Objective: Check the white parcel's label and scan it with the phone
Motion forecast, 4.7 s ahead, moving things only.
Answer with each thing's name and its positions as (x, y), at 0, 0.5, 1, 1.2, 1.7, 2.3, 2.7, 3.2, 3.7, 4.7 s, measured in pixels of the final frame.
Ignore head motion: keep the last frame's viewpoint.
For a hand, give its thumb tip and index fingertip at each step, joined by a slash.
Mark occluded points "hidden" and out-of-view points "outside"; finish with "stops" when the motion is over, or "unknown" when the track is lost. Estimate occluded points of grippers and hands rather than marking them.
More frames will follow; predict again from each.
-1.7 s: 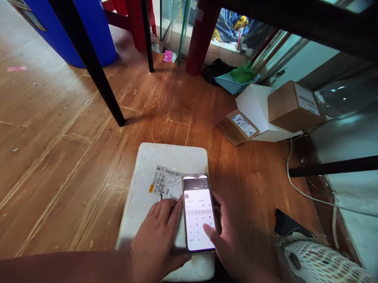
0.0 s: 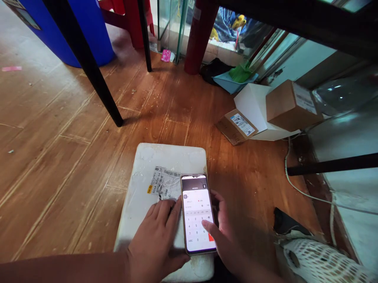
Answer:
left hand: (181, 253)/(186, 198) (180, 252)/(187, 198) (178, 249)/(187, 199) (179, 249)/(187, 199) (178, 249)/(187, 199) (178, 247)/(187, 198) (179, 247)/(187, 199) (165, 173)/(163, 166) (171, 170)/(170, 162) (175, 177)/(168, 162)
right hand: (204, 215)/(208, 192) (201, 224)/(208, 193) (196, 225)/(207, 193) (199, 231)/(208, 192) (210, 223)/(208, 192) (211, 215)/(208, 192) (204, 234)/(208, 192) (199, 231)/(208, 193) (187, 237)/(209, 193) (195, 220)/(208, 194)

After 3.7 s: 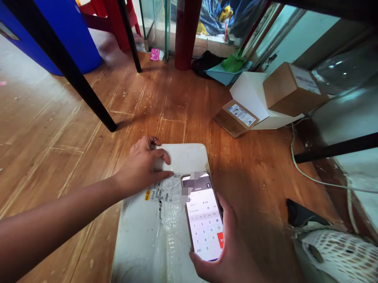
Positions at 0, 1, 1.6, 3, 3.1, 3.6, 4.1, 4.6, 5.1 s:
left hand: (170, 172)/(167, 163) (174, 179)/(166, 163) (173, 177)/(166, 163) (169, 175)/(167, 163) stops
right hand: (195, 247)/(214, 193) (201, 226)/(213, 194) (210, 222)/(213, 195) (221, 227)/(214, 194) (221, 226)/(214, 194) outside/(206, 236) (225, 263)/(209, 231) (225, 258)/(208, 221) (227, 259)/(210, 237)

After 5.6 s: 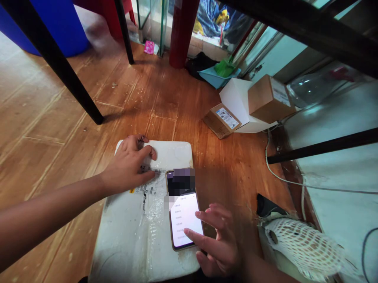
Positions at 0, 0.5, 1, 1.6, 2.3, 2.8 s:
smartphone with scanning app: (184, 209) (184, 209) (184, 209) (185, 209) (193, 207) (195, 203)
left hand: (153, 171)/(153, 159) (153, 171)/(154, 159) (148, 157)/(154, 159) (144, 158)/(155, 157) (162, 265)/(170, 251) (127, 253)/(150, 251)
right hand: (198, 249)/(186, 232) (198, 246)/(187, 223) (196, 245)/(189, 216) (178, 243)/(199, 190) (183, 233)/(199, 191) (185, 227)/(204, 188)

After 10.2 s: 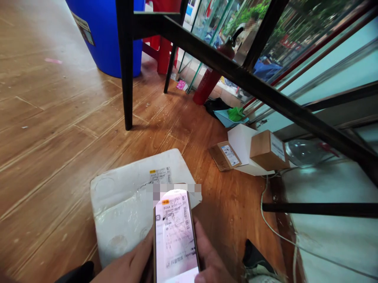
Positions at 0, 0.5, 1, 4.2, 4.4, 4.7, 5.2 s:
smartphone with scanning app: (175, 240) (183, 211) (181, 210) hidden hidden hidden hidden
right hand: (197, 270)/(178, 209) (201, 204)/(189, 193) (193, 213)/(191, 197) unknown

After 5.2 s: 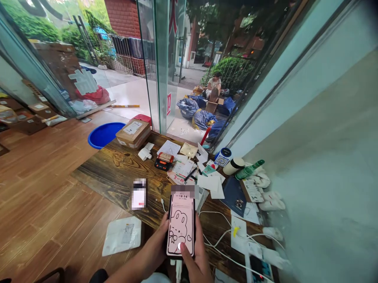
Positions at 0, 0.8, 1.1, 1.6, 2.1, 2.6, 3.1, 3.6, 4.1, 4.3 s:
black smartphone with charging cable: (181, 222) (183, 222) (183, 223) (188, 230) (184, 228) (184, 227) (189, 234) (188, 234) (167, 242) (164, 245)
left hand: (170, 218)/(178, 208) (172, 226)/(177, 206) (173, 226)/(178, 205) (177, 243)/(182, 212) (173, 241)/(178, 209) (172, 248)/(175, 209) (175, 259)/(184, 217) (176, 246)/(184, 215) (151, 257)/(169, 220) (145, 262)/(167, 225)
right hand: (186, 241)/(192, 214) (186, 246)/(197, 214) (188, 242)/(196, 213) (200, 200)/(191, 198) (190, 232)/(186, 210) (188, 260)/(184, 219) (195, 209)/(197, 202) (197, 218)/(193, 202) (181, 216)/(175, 219) (180, 215)/(174, 225)

